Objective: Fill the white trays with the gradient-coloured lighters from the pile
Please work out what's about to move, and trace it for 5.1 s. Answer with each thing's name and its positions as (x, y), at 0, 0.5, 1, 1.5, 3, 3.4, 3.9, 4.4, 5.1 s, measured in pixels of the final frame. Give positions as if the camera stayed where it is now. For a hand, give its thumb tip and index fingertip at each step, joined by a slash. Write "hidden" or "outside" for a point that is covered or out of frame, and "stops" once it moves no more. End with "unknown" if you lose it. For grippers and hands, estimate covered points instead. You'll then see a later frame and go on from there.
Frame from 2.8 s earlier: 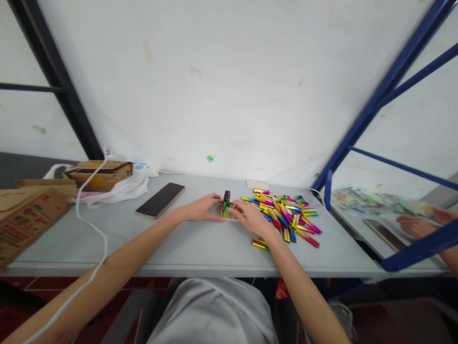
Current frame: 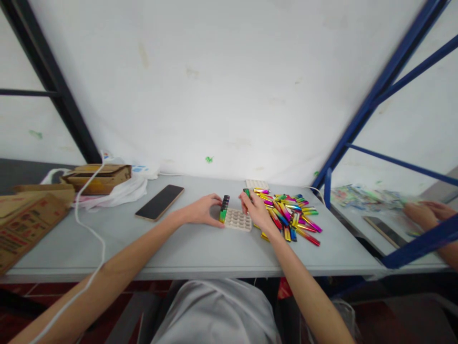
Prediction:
blue-gold gradient lighter: hidden hidden hidden hidden (252, 197) (256, 198) (248, 197) (252, 200) (238, 202)

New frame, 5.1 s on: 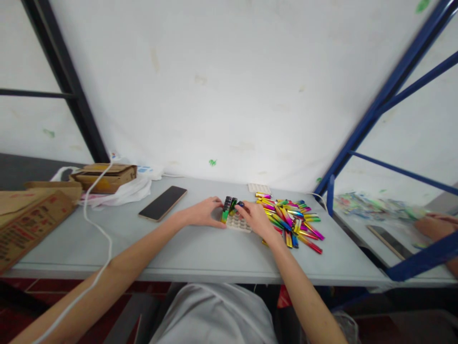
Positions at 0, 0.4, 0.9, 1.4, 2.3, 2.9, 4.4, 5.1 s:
pink-gold gradient lighter: hidden hidden hidden hidden (274, 205) (272, 202) (249, 207) (243, 204)
right hand: (236, 207)/(239, 215) (235, 210)/(236, 212) (235, 215)/(236, 214) (267, 207)/(264, 206) (271, 209)/(270, 204) (271, 200)/(270, 202) (247, 193)/(249, 213) (238, 201)/(239, 205)

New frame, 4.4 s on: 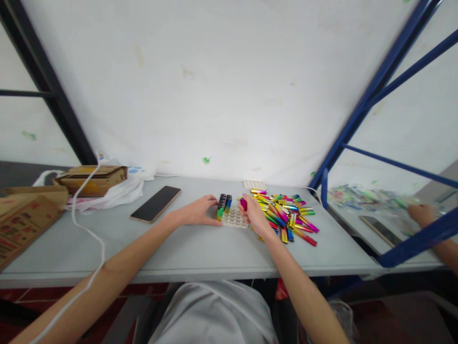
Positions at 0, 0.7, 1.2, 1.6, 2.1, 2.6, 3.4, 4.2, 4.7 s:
pink-gold gradient lighter: (243, 204) (238, 202) (228, 210) stops
silver-gold gradient lighter: hidden hidden hidden hidden hidden (267, 200) (253, 197) (250, 198) (233, 211)
right hand: (241, 190)/(244, 210) (232, 198)/(234, 202) (226, 206)/(228, 209) (224, 208)/(229, 211) (259, 198)/(258, 199) (265, 200)/(263, 197) (253, 187)/(250, 194) (241, 194)/(249, 206) (232, 201)/(240, 213)

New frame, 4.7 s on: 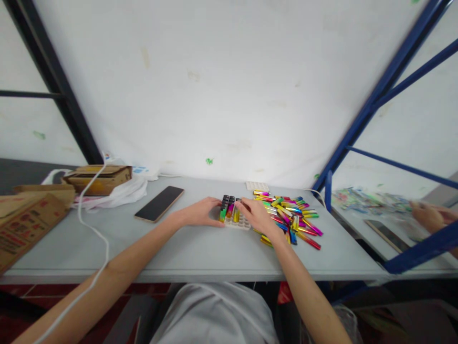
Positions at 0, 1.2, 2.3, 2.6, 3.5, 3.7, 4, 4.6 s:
silver-gold gradient lighter: hidden (272, 208) (254, 199) (250, 194) (246, 205) (237, 212) (230, 217) (228, 218)
right hand: (235, 203)/(243, 214) (269, 210)/(267, 208) (253, 188)/(252, 196) (245, 189)/(245, 198) (242, 195)/(245, 206) (234, 203)/(243, 213) (231, 214)/(239, 223) (246, 212)/(247, 215)

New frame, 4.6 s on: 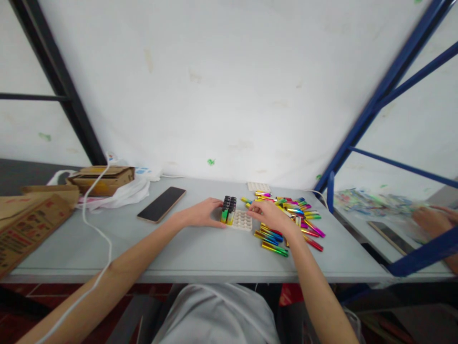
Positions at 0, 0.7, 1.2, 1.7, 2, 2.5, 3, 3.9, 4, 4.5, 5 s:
silver-gold gradient lighter: hidden (268, 200) (260, 198) (255, 200) (257, 202) (242, 207) stops
green-gold gradient lighter: hidden (253, 209) (253, 209) hidden hidden hidden hidden (252, 208) (257, 204) (255, 199) (254, 199)
right hand: (247, 213)/(249, 216) (266, 202)/(264, 200) (260, 187)/(258, 196) (253, 188)/(256, 207) (253, 190)/(255, 207) (243, 199)/(245, 200) (239, 210)/(235, 202) (257, 209)/(253, 207) (256, 204)/(253, 202) (257, 188)/(255, 195) (248, 193)/(254, 207)

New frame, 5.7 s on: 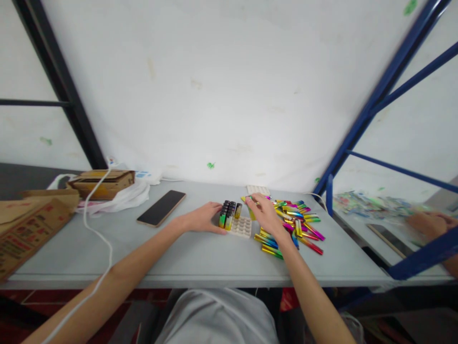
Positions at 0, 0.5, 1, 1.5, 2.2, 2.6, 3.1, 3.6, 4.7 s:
green-gold gradient lighter: (253, 209) (239, 213) (237, 215) (237, 213) (237, 213) (237, 213) (237, 213) (237, 213) hidden
blue-gold gradient lighter: (245, 200) (245, 200) (245, 200) (253, 206) (258, 205) (258, 202) (255, 204) (257, 204) (238, 215)
right hand: (246, 198)/(248, 207) (240, 215)/(243, 221) (242, 214)/(244, 218) (255, 211)/(254, 212) (259, 197)/(258, 194) (257, 194)/(254, 190) (250, 196)/(245, 199) (249, 201)/(257, 212) (238, 215)/(244, 223)

